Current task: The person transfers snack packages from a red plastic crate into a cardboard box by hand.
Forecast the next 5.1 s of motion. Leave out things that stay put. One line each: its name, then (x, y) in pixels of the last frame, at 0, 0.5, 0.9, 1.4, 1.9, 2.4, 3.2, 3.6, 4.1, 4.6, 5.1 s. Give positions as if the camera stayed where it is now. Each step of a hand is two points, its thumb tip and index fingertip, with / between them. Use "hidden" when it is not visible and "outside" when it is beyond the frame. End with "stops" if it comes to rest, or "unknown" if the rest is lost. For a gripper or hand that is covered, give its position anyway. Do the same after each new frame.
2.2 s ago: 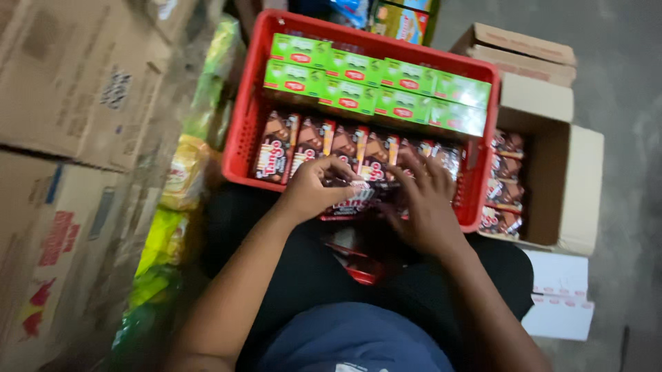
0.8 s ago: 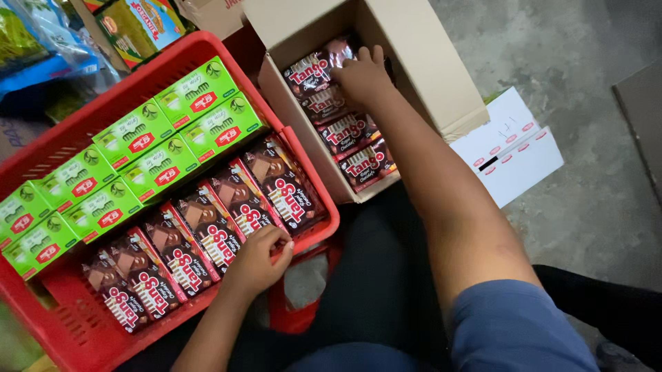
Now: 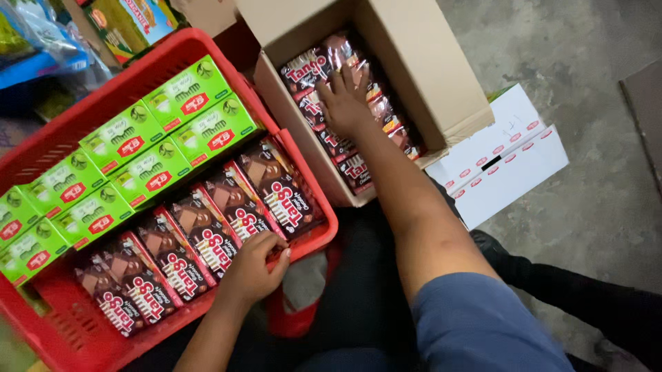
Tango chocolate wafer pack: (143, 277) (143, 277) (143, 277) (143, 277) (143, 277) (132, 273) (60, 324) (192, 342) (327, 215) (350, 80) (312, 58)
left hand: (287, 251)/(286, 253) (289, 254)/(286, 253) (288, 254)/(282, 256) (258, 260)/(259, 261) (122, 307)/(121, 299) (151, 301)/(138, 303) outside/(21, 361) (173, 353)/(162, 323) (256, 264)/(260, 256) (290, 242)/(289, 245) (290, 237)/(282, 244)
right hand: (321, 102)/(318, 85) (326, 128)/(325, 97) (341, 139)/(333, 115) (309, 224)/(303, 197) (307, 230)/(298, 204) (304, 237)/(300, 203) (306, 230)/(296, 204) (243, 346)/(163, 339) (341, 242)/(348, 199) (372, 100)/(358, 53) (338, 62)/(321, 43)

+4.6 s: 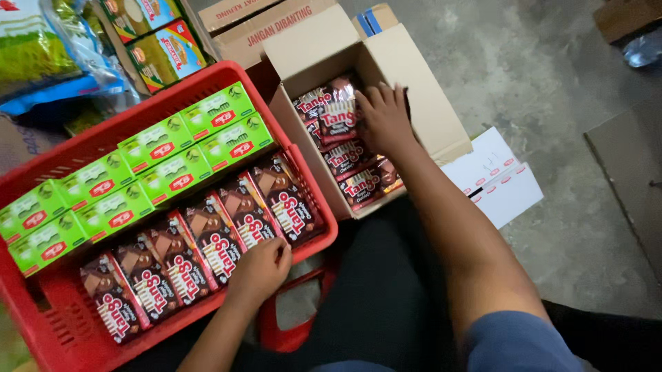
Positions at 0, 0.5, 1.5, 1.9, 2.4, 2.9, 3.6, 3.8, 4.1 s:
Tango chocolate wafer pack: (349, 117) (317, 99) (325, 95) stops
left hand: (289, 250)/(287, 255) (288, 248)/(280, 255) (288, 249)/(279, 256) (286, 250)/(278, 256) (287, 247)/(278, 256) (279, 257)/(275, 260) (152, 299)/(158, 302) (167, 299)/(163, 299) (168, 298)/(162, 295)
right hand: (366, 133)/(356, 95) (339, 103)/(325, 87) (320, 126)/(335, 96) (328, 135)/(343, 106) (328, 156)/(352, 128) (337, 189)/(335, 179) (296, 252)/(286, 231) stops

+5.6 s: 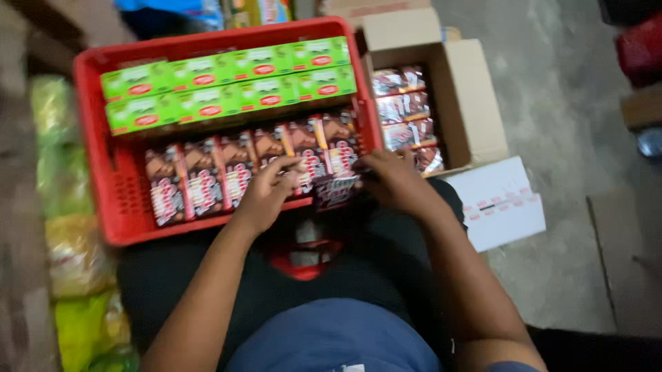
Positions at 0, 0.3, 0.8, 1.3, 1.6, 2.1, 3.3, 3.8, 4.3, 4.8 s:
Tango chocolate wafer pack: (339, 190) (434, 142) (416, 160) stops
Tango chocolate wafer pack: (273, 151) (273, 151) (273, 151) (273, 151) (273, 151) (273, 151) (273, 151) (275, 158) (265, 144) (295, 185)
left hand: (296, 176)/(300, 161) (319, 179)/(319, 175) (322, 177)/(324, 176) (323, 177)/(326, 177) (325, 175)/(327, 175) (325, 175)/(328, 175) (256, 171)/(256, 168) (279, 175)/(261, 177) (263, 174)/(256, 157) (284, 179)/(276, 161)
right hand: (365, 191)/(360, 168) (448, 144)/(452, 133) (414, 151)/(408, 143) (409, 154)/(398, 149) (408, 168)/(403, 146) (401, 169)/(408, 149) (347, 187)/(342, 172) (348, 183)/(342, 173) (348, 184)/(342, 172) (311, 184)/(302, 165)

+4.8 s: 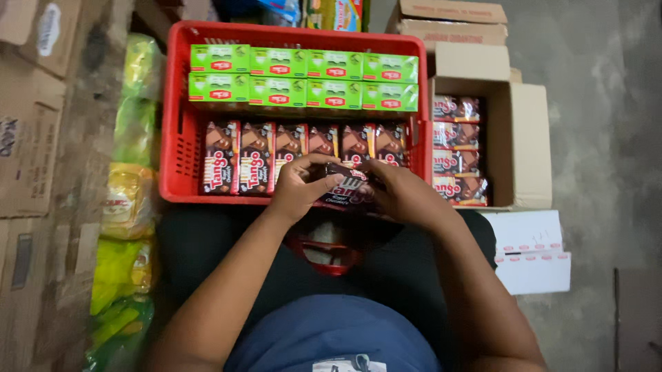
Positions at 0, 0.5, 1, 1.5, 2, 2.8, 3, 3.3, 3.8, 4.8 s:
Tango chocolate wafer pack: (350, 189) (483, 172) (462, 156) (451, 163) (460, 157) stops
Tango chocolate wafer pack: (357, 146) (357, 146) (357, 146) (357, 146) (357, 146) (357, 146) (357, 146) (357, 146) (357, 146) (320, 155)
left hand: (341, 181)/(337, 162) (371, 182)/(371, 181) (377, 184)/(373, 185) (377, 184)/(375, 187) (374, 185)/(373, 188) (375, 182)/(372, 184) (372, 182)/(366, 184) (369, 182)/(368, 182) (343, 178)/(332, 180) (308, 158)/(303, 139)
right hand: (363, 191)/(358, 172) (505, 189)/(504, 168) (467, 156)/(460, 144) (446, 159)/(442, 144) (436, 165)/(451, 147) (435, 185)/(445, 161) (442, 182)/(445, 170) (424, 189)/(428, 172) (399, 200)/(401, 177) (397, 198)/(401, 178)

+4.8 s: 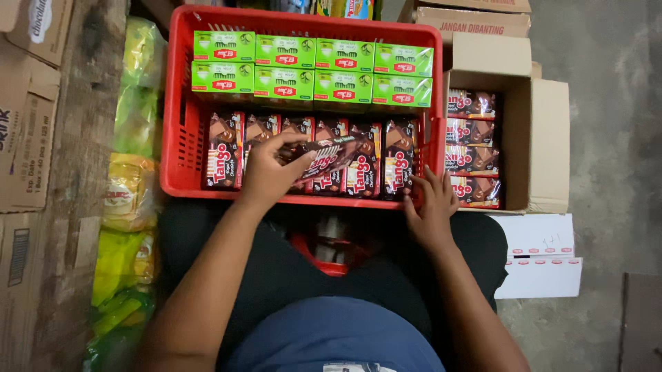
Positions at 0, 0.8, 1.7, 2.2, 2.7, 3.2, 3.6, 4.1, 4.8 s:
Tango chocolate wafer pack: (326, 157) (491, 183) (472, 124) (479, 122) stops
left hand: (313, 159)/(308, 139) (380, 185)/(382, 180) (395, 181)/(390, 184) (394, 181)/(388, 189) (395, 181)/(389, 187) (393, 179)/(387, 187) (395, 179)/(390, 173) (397, 175)/(393, 166) (387, 158)/(383, 151)
right hand: (405, 200)/(410, 179) (496, 197)/(501, 182) (483, 120)/(465, 109) (460, 130)/(468, 106) (450, 139)/(460, 118) (455, 156)/(461, 142) (438, 183)/(444, 167) (417, 188)/(425, 165) (415, 189)/(421, 165)

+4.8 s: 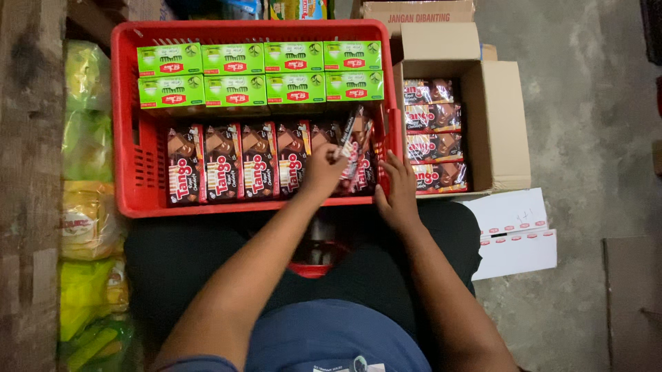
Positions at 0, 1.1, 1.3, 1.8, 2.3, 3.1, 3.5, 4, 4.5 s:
Tango chocolate wafer pack: (354, 148) (437, 172) (461, 130) (427, 86) (421, 90) (432, 85) stops
left hand: (345, 160)/(341, 153) (350, 185)/(345, 182) (352, 181)/(344, 187) (344, 181)/(334, 187) (346, 180)/(337, 185) (343, 179)/(336, 185) (344, 179)/(337, 185) (346, 174)/(338, 182) (328, 186)/(325, 191)
right hand: (377, 187)/(379, 163) (458, 168)/(461, 161) (479, 134)/(487, 124) (444, 80)/(435, 67) (428, 86)/(433, 71) (412, 101)/(425, 83) (419, 115)/(440, 98) (416, 149)/(441, 135) (369, 173)/(377, 143)

